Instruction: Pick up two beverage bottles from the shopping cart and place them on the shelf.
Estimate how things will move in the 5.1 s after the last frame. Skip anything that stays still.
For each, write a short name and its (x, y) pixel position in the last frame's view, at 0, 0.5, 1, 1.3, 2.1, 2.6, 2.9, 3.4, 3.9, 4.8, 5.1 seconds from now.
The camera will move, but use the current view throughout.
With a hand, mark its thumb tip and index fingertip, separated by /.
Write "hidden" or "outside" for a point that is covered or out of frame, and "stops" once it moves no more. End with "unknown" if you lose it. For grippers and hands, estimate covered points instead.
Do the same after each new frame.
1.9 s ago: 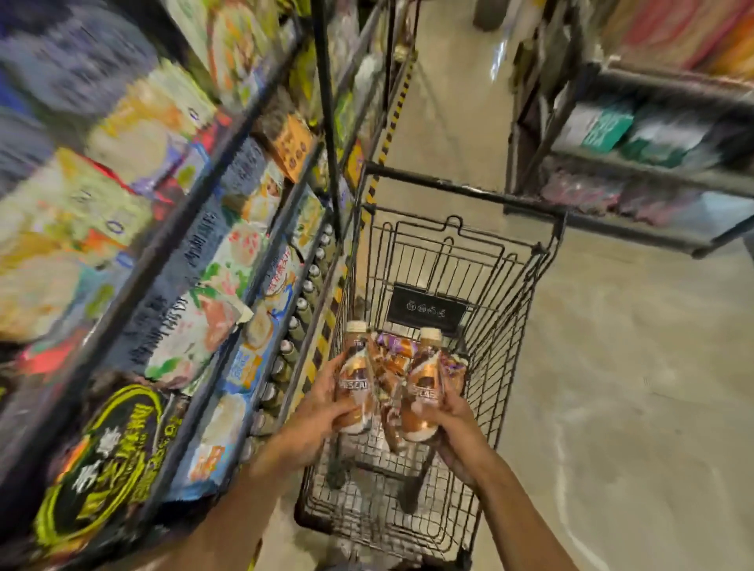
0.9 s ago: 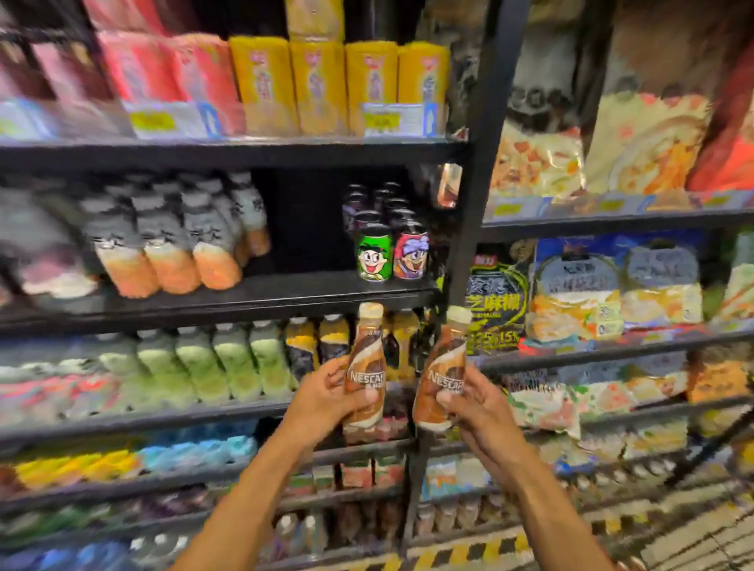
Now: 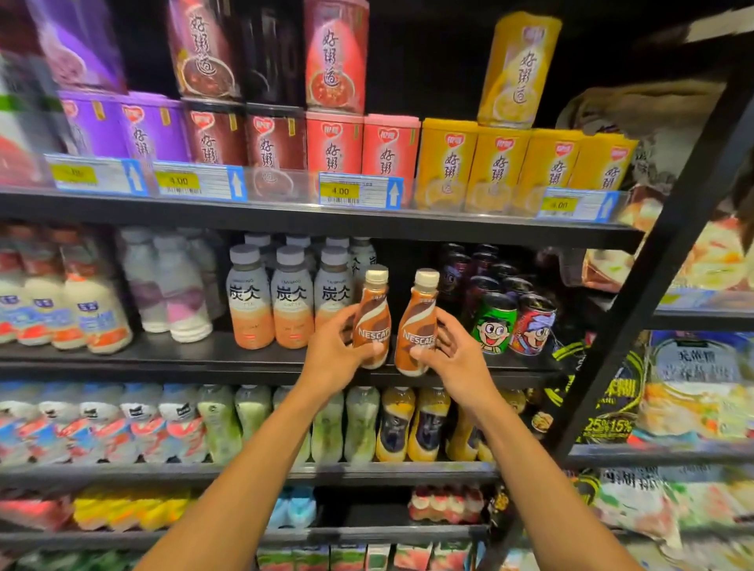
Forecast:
brown Nescafe coffee bottle: (372, 319) (376, 314) (376, 306) (375, 298) (380, 277) stops
brown Nescafe coffee bottle: (417, 324) (412, 315) (409, 307) (406, 298) (412, 273) stops
left hand: (380, 347)/(371, 306) (381, 344)/(356, 302) (370, 347)/(371, 300) (368, 336)/(366, 297) (402, 384)/(402, 343) outside/(671, 556) outside outside outside outside outside
right hand: (412, 351)/(425, 310) (404, 344)/(430, 296) (408, 356)/(412, 307) (409, 346)/(411, 302) (447, 382)/(470, 337) outside outside outside outside outside outside

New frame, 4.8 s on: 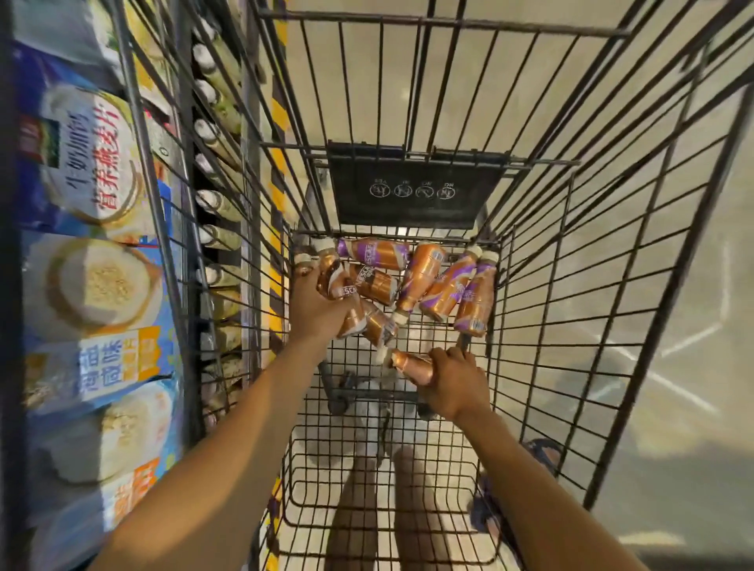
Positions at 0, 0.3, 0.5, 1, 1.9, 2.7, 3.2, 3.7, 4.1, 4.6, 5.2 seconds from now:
brown Nescafe coffee bottle: (342, 292) (361, 334) (365, 381) outside hidden hidden hidden hidden hidden hidden hidden
brown Nescafe coffee bottle: (418, 370) (443, 360) (453, 386) outside hidden hidden hidden hidden hidden hidden hidden
left hand: (360, 297)/(339, 272) (382, 358)/(344, 302) (388, 414)/(348, 331) outside unknown
right hand: (416, 390)/(426, 361) (432, 393)/(439, 376) (448, 402)/(450, 365) outside/(489, 544) unknown

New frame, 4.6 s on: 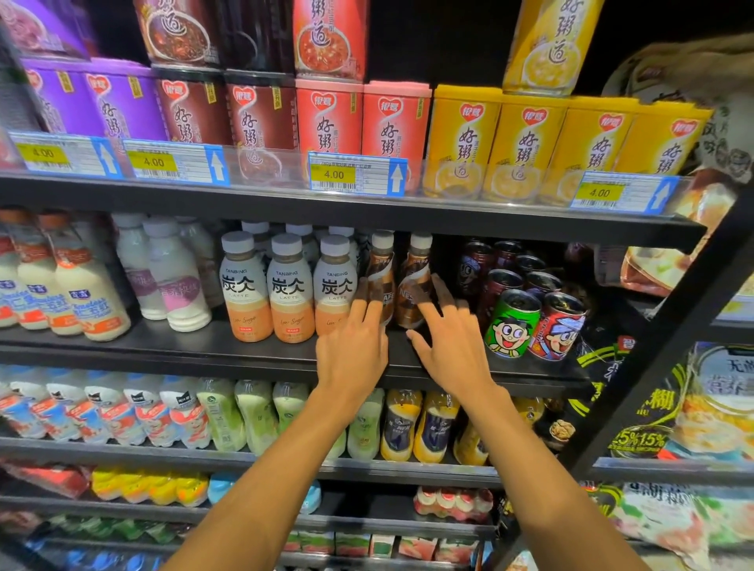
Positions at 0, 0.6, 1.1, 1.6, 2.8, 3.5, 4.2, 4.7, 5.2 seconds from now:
brown Nescafe coffee bottle: (378, 280) (381, 263) stops
brown Nescafe coffee bottle: (412, 281) (418, 265) stops
brown Nescafe coffee bottle: hidden hidden hidden hidden outside outside outside outside (396, 402)
brown Nescafe coffee bottle: hidden hidden hidden hidden outside outside outside outside (490, 433)
left hand: (380, 328)/(373, 312) (559, 525)/(574, 472) outside outside outside outside outside outside (396, 471)/(386, 405)
right hand: (412, 333)/(422, 305) (618, 561)/(661, 522) outside outside outside outside outside outside (457, 480)/(469, 424)

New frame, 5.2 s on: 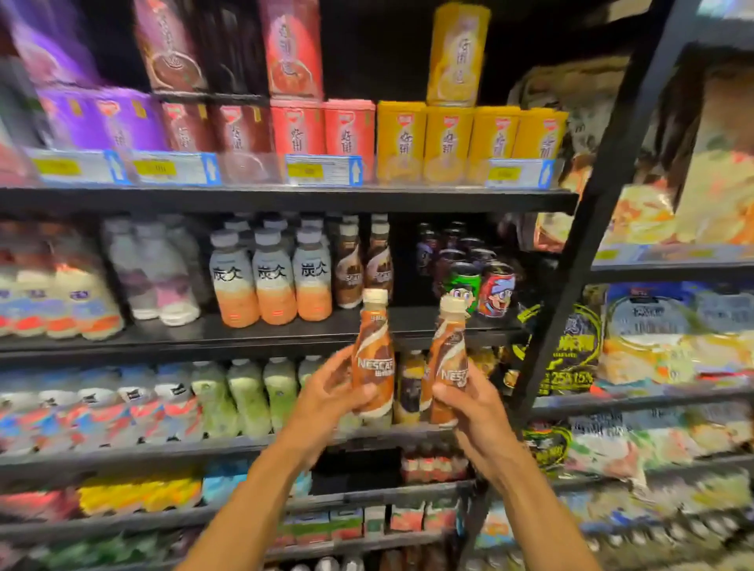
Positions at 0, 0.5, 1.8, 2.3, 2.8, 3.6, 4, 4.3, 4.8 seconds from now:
brown Nescafe coffee bottle: (373, 356) (341, 292) (349, 283) (350, 280) stops
brown Nescafe coffee bottle: (448, 361) (400, 294) (381, 281) (381, 278) (378, 273) stops
left hand: (379, 394)/(366, 354) (342, 325)/(335, 291) (351, 309)/(331, 276) (351, 314)/(347, 276) (347, 304)/(342, 278) (383, 354)/(381, 317) (531, 457)/(539, 413) outside/(710, 535) outside
right hand: (424, 390)/(432, 362) (379, 307)/(396, 282) (374, 308)/(391, 276) (385, 317)/(383, 275) (385, 312)/(383, 279) (424, 348)/(445, 311) (593, 490)/(637, 459) outside outside

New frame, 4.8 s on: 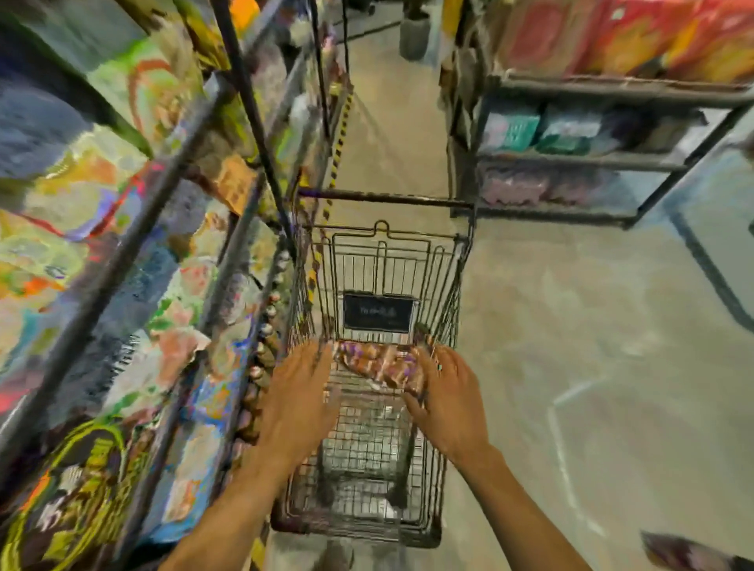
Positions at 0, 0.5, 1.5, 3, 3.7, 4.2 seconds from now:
brown Nescafe coffee bottle: hidden (358, 323) (353, 363) (200, 439) hidden hidden
purple-label Nescafe coffee bottle: hidden (377, 322) (380, 361) (259, 390) hidden hidden
left hand: (337, 388)/(325, 347) (358, 334)/(351, 306) (360, 363)/(336, 357) (228, 468)/(202, 425) unknown
right hand: (404, 398)/(422, 349) (395, 345)/(415, 319) (380, 357)/(394, 346) (269, 435)/(257, 379) unknown

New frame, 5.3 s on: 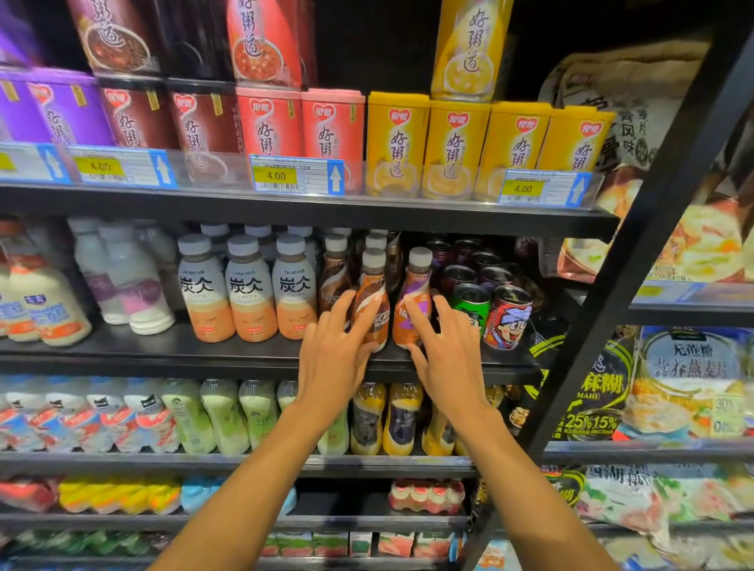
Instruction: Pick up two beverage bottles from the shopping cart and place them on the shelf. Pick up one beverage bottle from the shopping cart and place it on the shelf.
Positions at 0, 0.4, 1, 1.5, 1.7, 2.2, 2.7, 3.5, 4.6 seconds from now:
left hand: (369, 341)/(370, 297) (370, 328)/(366, 294) (399, 399)/(398, 353) outside/(648, 553) outside outside outside outside outside
right hand: (415, 348)/(416, 302) (413, 339)/(414, 300) (466, 403)/(491, 362) outside outside outside outside outside outside

